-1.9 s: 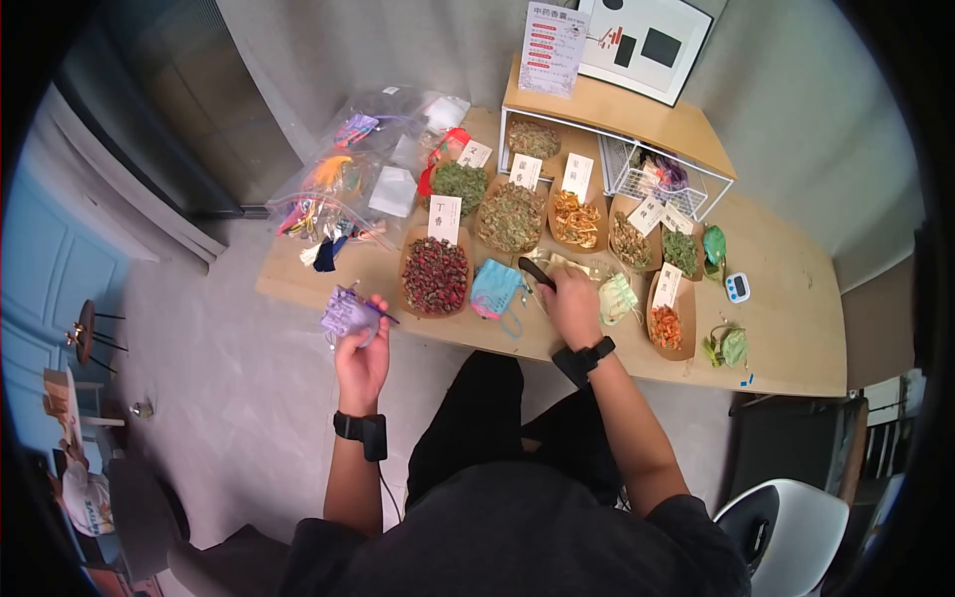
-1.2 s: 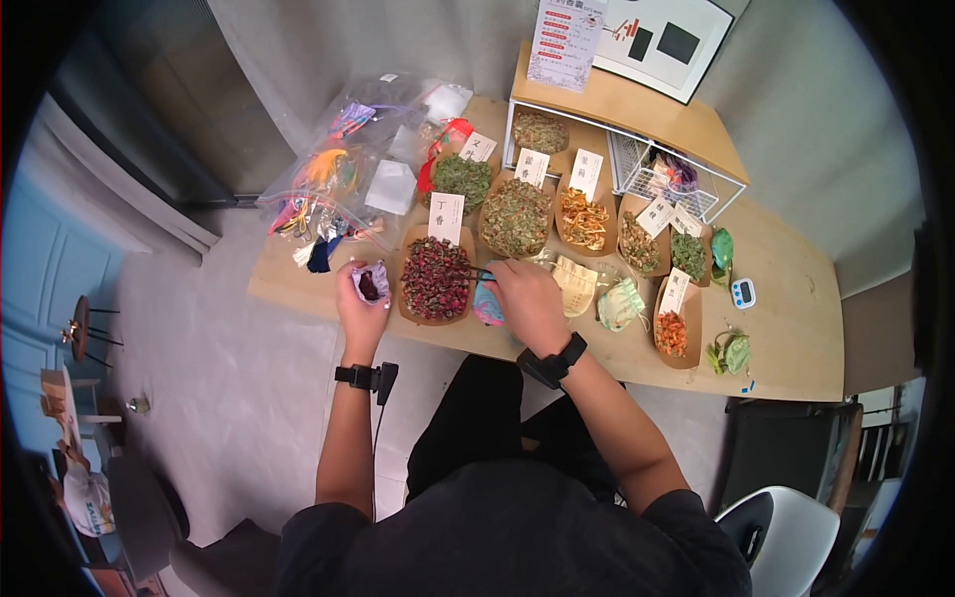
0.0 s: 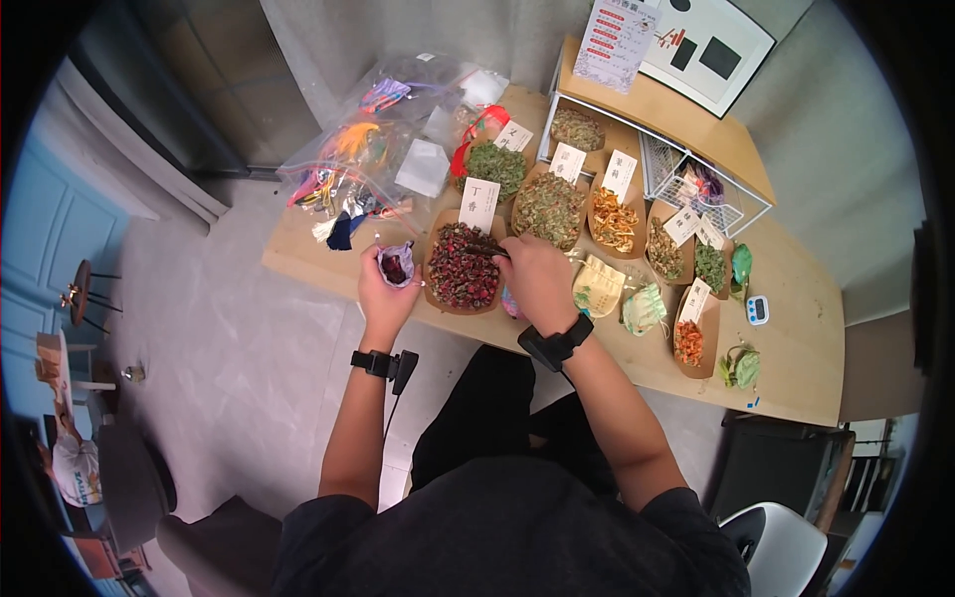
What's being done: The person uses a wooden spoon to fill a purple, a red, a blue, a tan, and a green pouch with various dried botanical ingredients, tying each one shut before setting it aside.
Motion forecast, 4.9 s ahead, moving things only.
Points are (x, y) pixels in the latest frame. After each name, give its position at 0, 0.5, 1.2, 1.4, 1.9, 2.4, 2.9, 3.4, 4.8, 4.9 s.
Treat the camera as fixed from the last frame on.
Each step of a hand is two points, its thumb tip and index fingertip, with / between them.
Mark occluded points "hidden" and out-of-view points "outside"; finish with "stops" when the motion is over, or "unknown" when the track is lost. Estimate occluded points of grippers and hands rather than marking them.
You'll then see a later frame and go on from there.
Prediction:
dark wooden tongs: (492, 251) (491, 256) (500, 255) (496, 249) (479, 243) (475, 246) (471, 249) (469, 249) (458, 243) (444, 248)
right hand: (499, 259)/(510, 260) (498, 267)/(508, 264) (507, 261)/(515, 263) (503, 260)/(509, 262) (481, 253)/(486, 245) (480, 258)/(488, 255) (476, 259)/(483, 255) (473, 261)/(482, 260) (463, 254)/(469, 247) (450, 259)/(456, 249)

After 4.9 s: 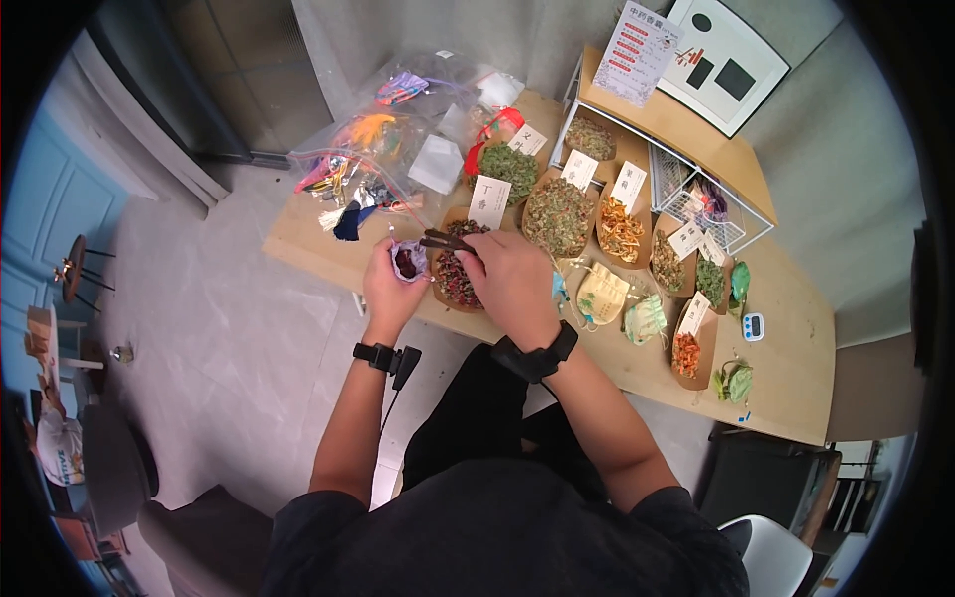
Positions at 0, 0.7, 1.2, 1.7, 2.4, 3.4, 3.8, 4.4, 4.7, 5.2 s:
dark wooden tongs: (460, 245) (485, 253) (479, 249) (493, 274) (509, 255) (512, 256) (491, 250) (507, 272) (486, 278) (491, 273)
right hand: (465, 256)/(472, 246) (490, 264)/(500, 265) (483, 259)/(488, 249) (501, 285)/(511, 283) (511, 264)/(520, 262) (516, 264)/(526, 265) (491, 257)/(497, 249) (505, 280)/(510, 273) (491, 287)/(495, 281) (490, 279)/(496, 273)

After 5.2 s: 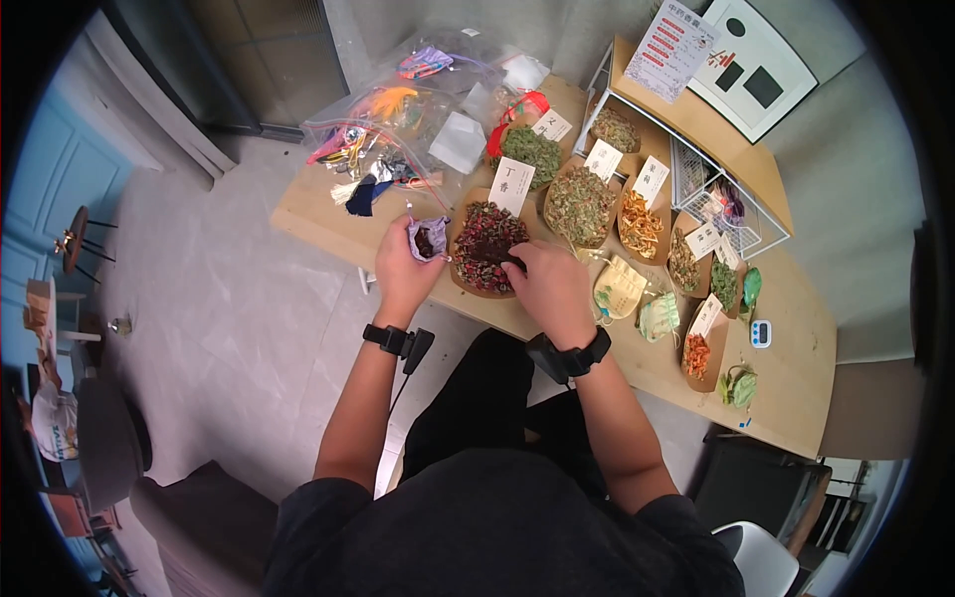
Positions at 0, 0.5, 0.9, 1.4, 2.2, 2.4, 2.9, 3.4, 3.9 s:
purple drawstring pouch: (428, 239) (426, 239) (425, 239) (425, 240) (415, 243) (444, 289) (515, 347) (550, 356) (567, 369)
dark wooden tongs: (509, 258) (482, 236) (525, 250) (499, 236) (540, 242) (563, 255) stops
left hand: (440, 252)/(411, 217) (442, 253)/(413, 218) (440, 252)/(410, 218) (439, 248)/(409, 217) (433, 249)/(403, 222) (474, 301)/(433, 262) (489, 336)/(516, 322) (489, 343)/(499, 344) (499, 347)/(508, 352)
right hand: (512, 265)/(517, 259) (494, 242)/(500, 233) (531, 260)/(542, 259) (502, 243)/(508, 232) (551, 267)/(552, 243) (485, 344)/(486, 318) (545, 377)/(553, 372) (629, 372)/(624, 385) (643, 370)/(635, 385)

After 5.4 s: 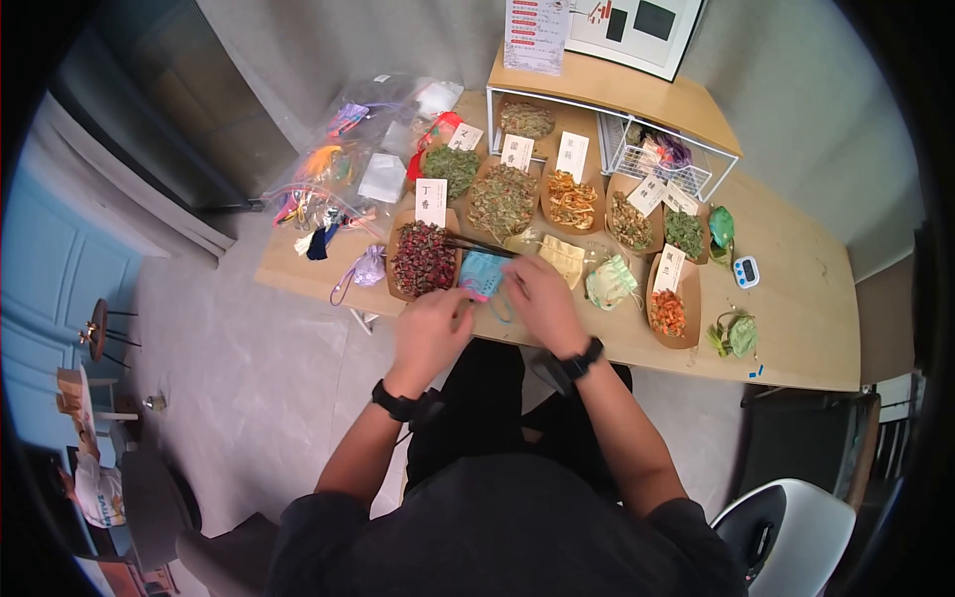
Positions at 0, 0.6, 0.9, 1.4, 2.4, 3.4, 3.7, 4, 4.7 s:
dark wooden tongs: (489, 248) (534, 260) (571, 363) (600, 363) (461, 192) (594, 221) (614, 236) (599, 200) (477, 151)
red pouch with tassel: (439, 131) (439, 131) (439, 131) (430, 101) (421, 182) (398, 158) (286, 110) (300, 124) (380, 124)
left hand: (464, 310)/(463, 293) (403, 144)/(396, 138) (426, 127)/(417, 121) (424, 103)/(413, 105) (394, 235)/(387, 220) (441, 194)/(425, 146) (318, 116)/(304, 87) (320, 124)/(317, 106) (397, 141)/(383, 119)
right hand: (510, 282)/(507, 272) (523, 275)/(530, 263) (560, 367)/(566, 356) (588, 368)/(593, 361) (435, 202)/(430, 186) (604, 249)/(600, 218) (622, 238)/(608, 208) (601, 202)/(581, 176) (458, 143)/(461, 145)

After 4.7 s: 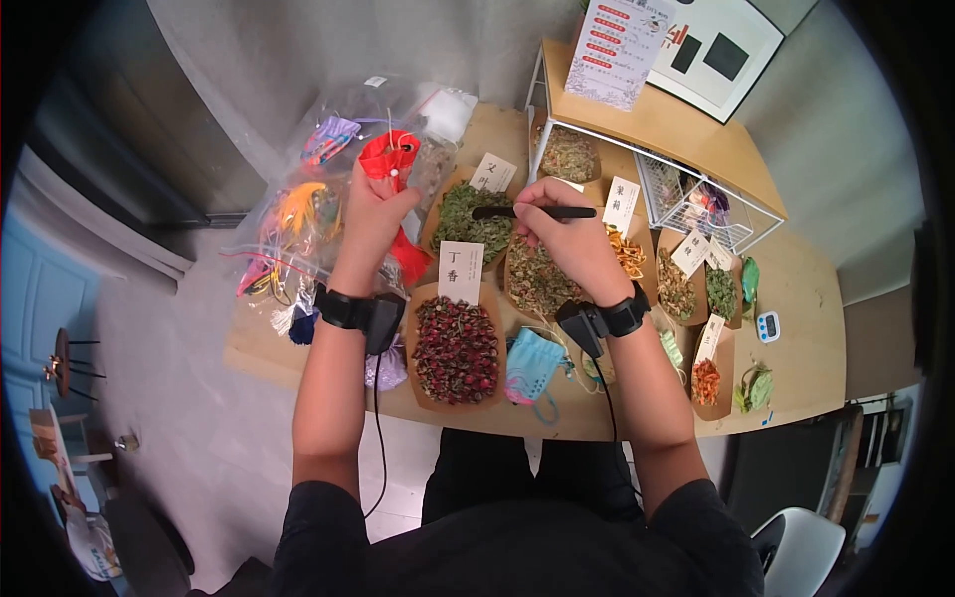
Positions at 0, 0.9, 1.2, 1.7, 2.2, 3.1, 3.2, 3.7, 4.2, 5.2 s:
dark wooden tongs: (534, 212) (474, 236) (476, 232) (465, 240) (465, 241) (500, 219) (535, 203) (559, 196) (539, 207) (506, 225)
red pouch with tassel: (388, 158) (380, 164) (380, 164) (369, 160) (377, 446) (418, 442) (375, 428) (346, 134) (379, 161) (396, 175)
left hand: (417, 188)/(395, 151) (414, 194)/(404, 170) (413, 194)/(402, 167) (409, 193)/(398, 163) (426, 452)/(400, 413) (438, 471)/(437, 427) (408, 467)/(407, 412) (382, 158)/(350, 122) (410, 198)/(399, 165) (424, 206)/(413, 172)
right hand: (519, 207)/(520, 208) (479, 266)/(469, 249) (475, 266)/(467, 246) (471, 270)/(458, 253) (469, 267)/(464, 257) (482, 238)/(486, 226) (514, 207)/(509, 196) (558, 178)/(551, 202) (539, 194)/(533, 206) (494, 222)/(499, 218)

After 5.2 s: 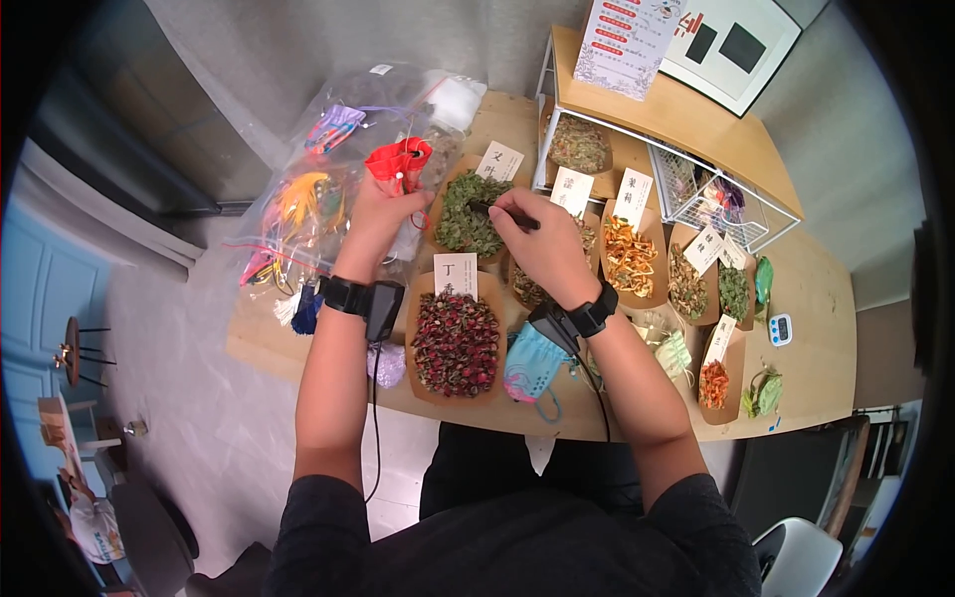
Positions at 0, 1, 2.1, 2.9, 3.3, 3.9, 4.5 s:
dark wooden tongs: (510, 216) (534, 180) (483, 213) (533, 190) (513, 208) (525, 198) (509, 198)
red pouch with tassel: (398, 164) (416, 169) (431, 195) (411, 170) (413, 170) (418, 173) (435, 181)
left hand: (427, 196)/(416, 161) (435, 207)/(416, 151) (452, 214)/(444, 165) (425, 190)/(407, 153) (426, 190)/(408, 152) (430, 196)/(413, 156) (437, 206)/(430, 162)
right hand: (497, 213)/(502, 210) (538, 179)/(534, 157) (480, 220)/(473, 200) (538, 181)/(534, 188) (509, 211)/(510, 202) (525, 198)/(524, 170) (506, 204)/(507, 170)

